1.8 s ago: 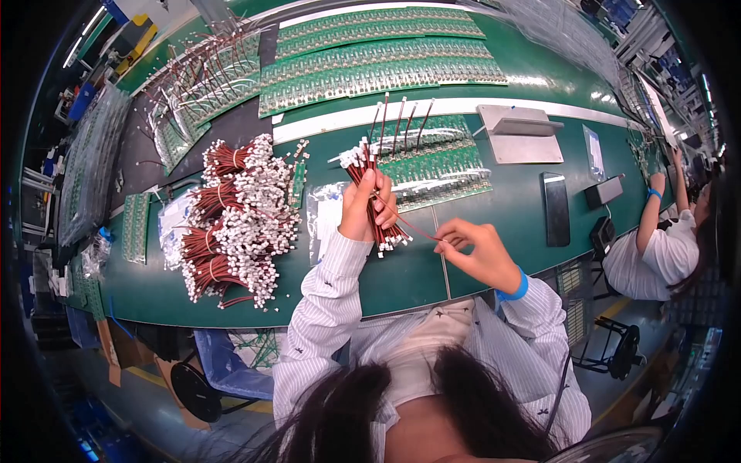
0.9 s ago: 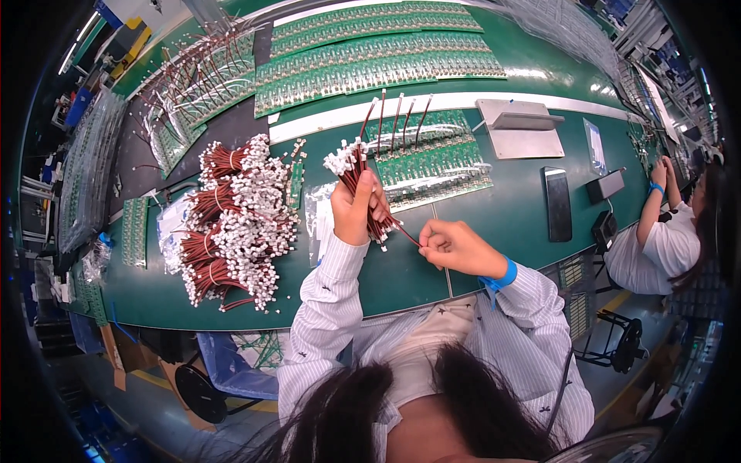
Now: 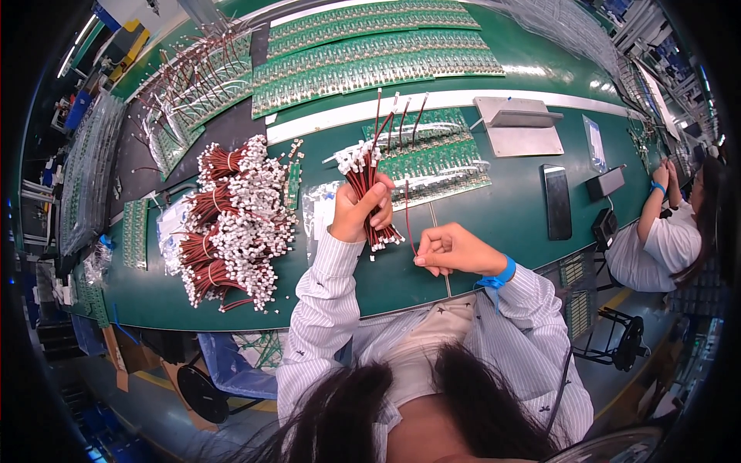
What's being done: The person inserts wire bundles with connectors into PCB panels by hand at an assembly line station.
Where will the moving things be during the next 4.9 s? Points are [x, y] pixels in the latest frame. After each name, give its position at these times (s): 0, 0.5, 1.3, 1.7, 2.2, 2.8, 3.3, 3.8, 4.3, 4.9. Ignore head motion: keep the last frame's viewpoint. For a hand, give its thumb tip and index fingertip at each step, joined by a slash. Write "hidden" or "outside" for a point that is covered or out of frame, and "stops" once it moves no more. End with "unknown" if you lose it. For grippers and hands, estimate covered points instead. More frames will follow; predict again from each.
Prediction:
bundle of red-black wires with white connectors: [369, 197] [374, 198] [356, 193] [363, 195] [355, 194] [359, 195] [359, 194] [360, 197] [381, 206] [368, 202]
red-black wire with white connectors: [408, 220] [400, 227] [404, 212] [403, 215] [431, 209] [434, 115] [440, 114] [426, 124] [432, 113] [432, 113]
red-black wire with white connectors: hidden hidden hidden hidden hidden hidden hidden hidden [414, 152] [407, 188]
left hand: [381, 186]/[390, 181] [393, 186]/[399, 187] [377, 177]/[379, 179] [381, 184]/[384, 183] [367, 173]/[378, 171] [371, 174]/[382, 176] [372, 175]/[382, 178] [372, 176]/[384, 186] [397, 193]/[401, 207] [378, 183]/[393, 178]
right hand: [420, 264]/[429, 263] [417, 266]/[425, 267] [424, 250]/[434, 253] [427, 247]/[430, 246] [432, 222]/[430, 219] [429, 141]/[432, 139] [432, 145]/[434, 145] [431, 148]/[433, 144] [443, 143]/[437, 137] [456, 212]/[456, 205]

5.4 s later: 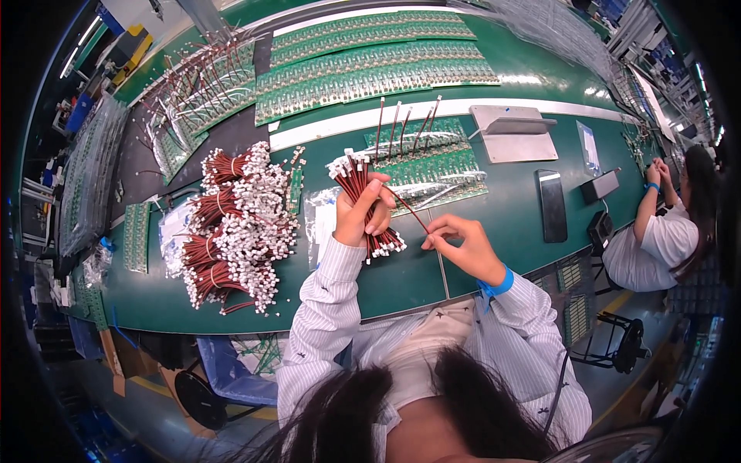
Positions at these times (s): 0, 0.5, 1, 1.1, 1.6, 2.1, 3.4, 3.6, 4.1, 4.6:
green PCB panel: [425, 164] [425, 164] [425, 164] [425, 164] [425, 164] [417, 164] [407, 176] stops
red-black wire with white connectors: [406, 207] [406, 221] [492, 134] [479, 127] [453, 125] [446, 139] [428, 137] stops
red-black wire with white connectors: hidden hidden hidden hidden hidden hidden [428, 208] [413, 224] [405, 240] [453, 139]
left hand: [372, 183]/[386, 179] [377, 182]/[387, 186] [371, 178]/[386, 176] [372, 178]/[388, 176] [374, 181]/[389, 177] [388, 188]/[401, 187] [375, 182]/[390, 199] [361, 175]/[379, 188] [369, 178]/[385, 194] [380, 185]/[392, 199]
right hand: [435, 239]/[432, 234] [437, 244]/[429, 240] [462, 162]/[460, 160] [457, 148]/[457, 147] [441, 150]/[442, 146] [440, 152]/[439, 150] [491, 202]/[481, 199] [468, 226]/[461, 218] [442, 246]/[444, 242] [438, 159]/[438, 156]

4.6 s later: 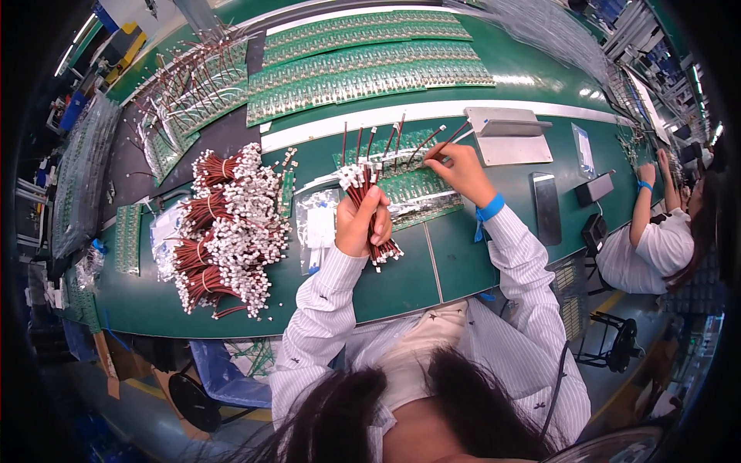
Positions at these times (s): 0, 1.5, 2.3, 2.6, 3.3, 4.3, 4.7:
bundle of red-black wires with white connectors: [367, 213] [383, 221] [360, 209] [349, 209] [359, 209] [379, 219] [391, 233]
red-black wire with white connectors: [447, 141] [427, 121] stops
red-black wire with white connectors: hidden [394, 201] [401, 251] [397, 263] [452, 127] [448, 133] [443, 125]
left hand: [373, 188]/[385, 203] [389, 199]/[399, 218] [357, 183]/[372, 201] [326, 180]/[351, 192] [343, 180]/[364, 196] [374, 192]/[388, 214] [398, 204]/[405, 227]
right hand: [432, 161]/[432, 158] [415, 190]/[411, 184] [428, 254]/[426, 248] [441, 249]/[440, 241] [434, 147]/[436, 145] [433, 154]/[434, 149] [417, 199]/[425, 197]

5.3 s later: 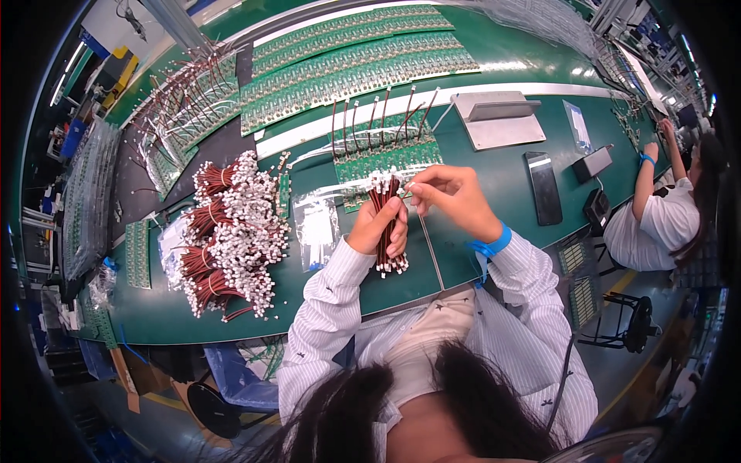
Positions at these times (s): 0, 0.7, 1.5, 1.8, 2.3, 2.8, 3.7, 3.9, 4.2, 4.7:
bundle of red-black wires with white connectors: [387, 222] [360, 207] [356, 203] [357, 203] [362, 208] [368, 210] [388, 219] [386, 217] [364, 206] [350, 202]
green PCB panel: [389, 159] [389, 159] [389, 159] [389, 159] [387, 157] [387, 159] [402, 152] stops
red-black wire with white connectors: [401, 199] [392, 228] [466, 115] [450, 115] [445, 116] [428, 128] [455, 101] stops
red-black wire with white connectors: hidden hidden hidden hidden hidden hidden [402, 190] [417, 180] [399, 219] [385, 233]
left hand: [392, 197]/[404, 219] [351, 178]/[367, 189] [350, 178]/[369, 183] [354, 179]/[373, 185] [360, 184]/[381, 192] [371, 189]/[389, 198] [393, 194]/[405, 214] [389, 192]/[401, 212] [353, 180]/[374, 193] [341, 177]/[359, 192]
right hand: [415, 191]/[412, 192] [438, 237]/[435, 231] [448, 139]/[449, 138] [438, 134]/[440, 131] [437, 139]/[442, 137] [437, 147]/[432, 138] [417, 188]/[417, 185] [454, 155]/[446, 151] [446, 244]/[440, 238] [417, 254]/[414, 250]

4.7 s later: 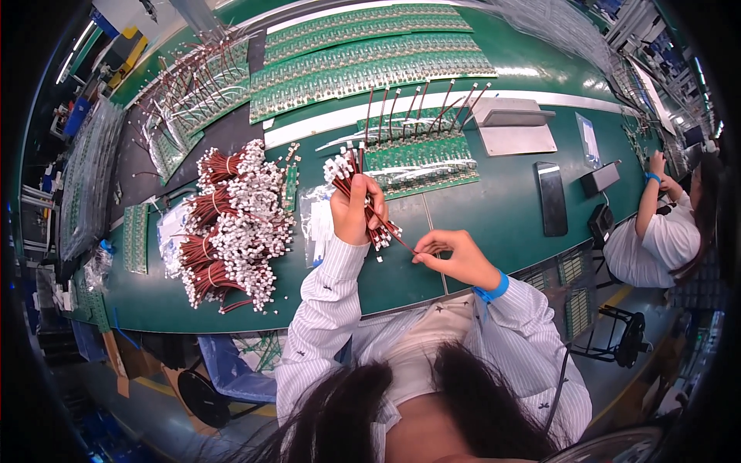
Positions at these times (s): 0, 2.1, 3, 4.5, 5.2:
bundle of red-black wires with white connectors: [361, 199] [356, 202] [355, 203] [370, 208] [343, 194]
red-black wire with white connectors: [393, 233] [398, 172] [387, 178] [401, 175] [401, 175]
red-black wire with white connectors: hidden hidden hidden [424, 194] [444, 217]
left hand: [353, 174]/[371, 189] [369, 181]/[365, 190] [370, 180]/[367, 192] [374, 180]/[382, 203] [337, 167]/[359, 183]
right hand: [423, 257]/[421, 252] [388, 192]/[389, 188] [388, 196]/[387, 191] [473, 194]/[472, 188] [436, 225]/[433, 219]

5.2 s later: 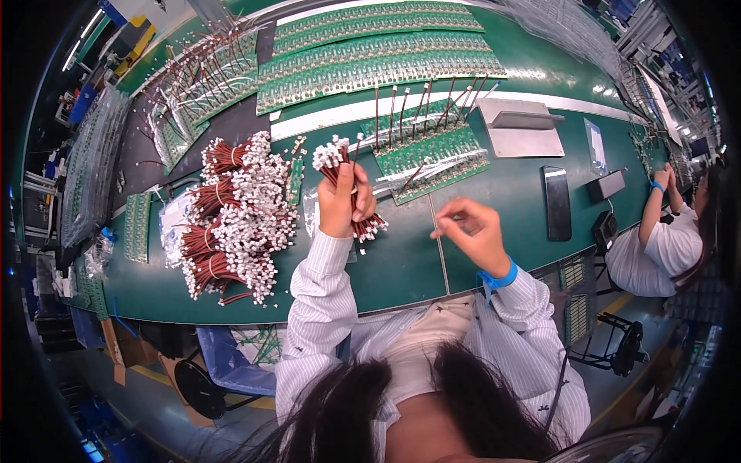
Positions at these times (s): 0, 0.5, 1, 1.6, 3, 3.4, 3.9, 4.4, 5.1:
bundle of red-black wires with white connectors: [347, 190] [348, 192] [353, 193] [357, 195] [393, 212] [398, 217] [400, 217] [380, 205] [375, 204]
red-black wire with white connectors: [449, 218] [434, 174] [411, 193] [423, 190] [412, 164] stops
red-black wire with white connectors: hidden hidden hidden hidden hidden [415, 201] [427, 206] [450, 193] [412, 212]
left hand: [343, 163]/[364, 180] [344, 163]/[363, 180] [350, 165]/[368, 184] [360, 170]/[375, 192] [408, 194]/[411, 213] [415, 202]/[415, 223] [414, 200]/[415, 223] [382, 177]/[404, 189] [388, 183]/[404, 170]
right hand: [441, 225]/[438, 219] [420, 190]/[418, 187] [419, 200]/[413, 191] [417, 200]/[416, 194] [462, 176]/[457, 170] [429, 200]/[431, 195] [448, 200]/[439, 201] [507, 194]/[494, 191] [441, 235]/[437, 230]

